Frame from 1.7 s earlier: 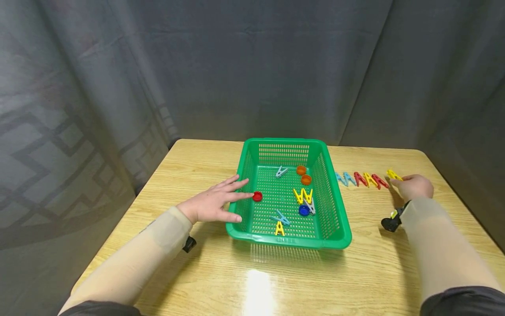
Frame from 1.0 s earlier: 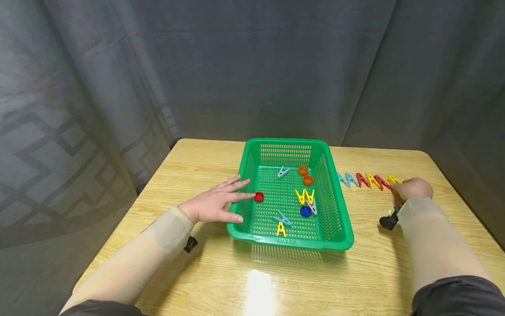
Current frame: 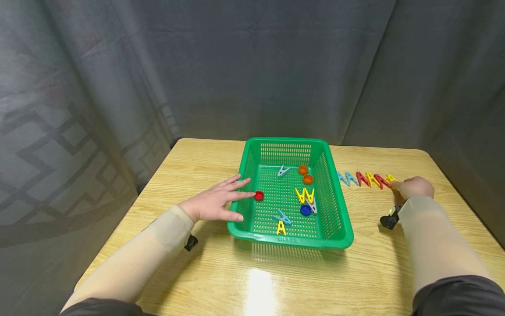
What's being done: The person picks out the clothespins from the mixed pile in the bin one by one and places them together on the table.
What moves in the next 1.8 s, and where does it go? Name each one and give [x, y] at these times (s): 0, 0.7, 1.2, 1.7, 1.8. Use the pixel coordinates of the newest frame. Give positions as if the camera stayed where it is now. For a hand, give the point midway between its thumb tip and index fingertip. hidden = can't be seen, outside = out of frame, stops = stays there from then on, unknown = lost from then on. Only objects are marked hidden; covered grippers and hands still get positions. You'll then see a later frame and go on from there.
right hand: [407, 185] [404, 169] [378, 151] [348, 137] unknown

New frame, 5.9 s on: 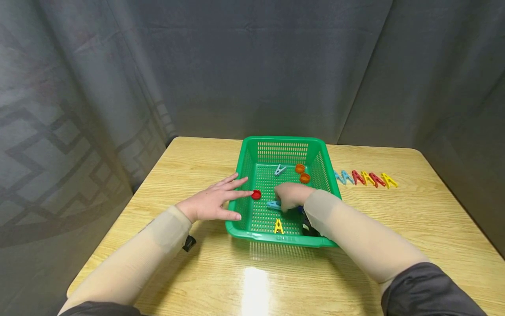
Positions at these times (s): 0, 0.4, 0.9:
blue clothespin: [274, 205] [268, 197] hidden
right hand: [287, 207] [276, 198] unknown

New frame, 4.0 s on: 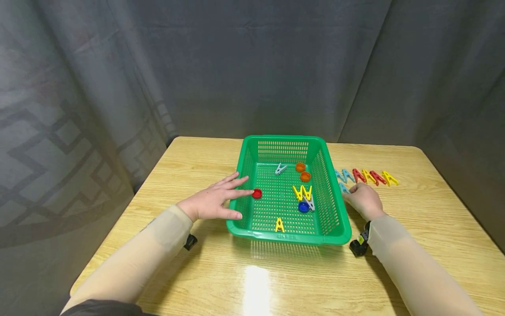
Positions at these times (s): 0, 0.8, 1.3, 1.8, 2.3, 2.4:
right hand: [350, 196] [351, 194] [356, 183] [359, 162] [346, 145] unknown

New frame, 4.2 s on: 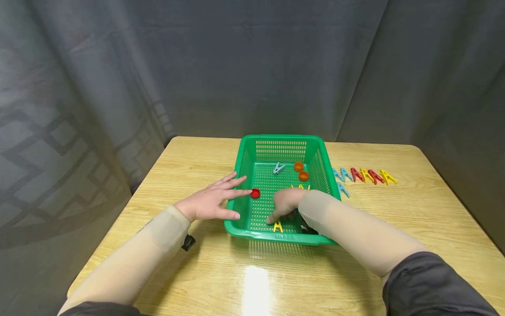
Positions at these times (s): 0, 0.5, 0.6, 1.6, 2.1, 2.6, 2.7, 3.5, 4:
yellow clothespin: [278, 226] [283, 220] [282, 219] [272, 207] [273, 206] [270, 204] [269, 202] [266, 178] hidden
right hand: [279, 223] [278, 217] [276, 215] [279, 213] [285, 211] [283, 208] [281, 206] [273, 181] unknown

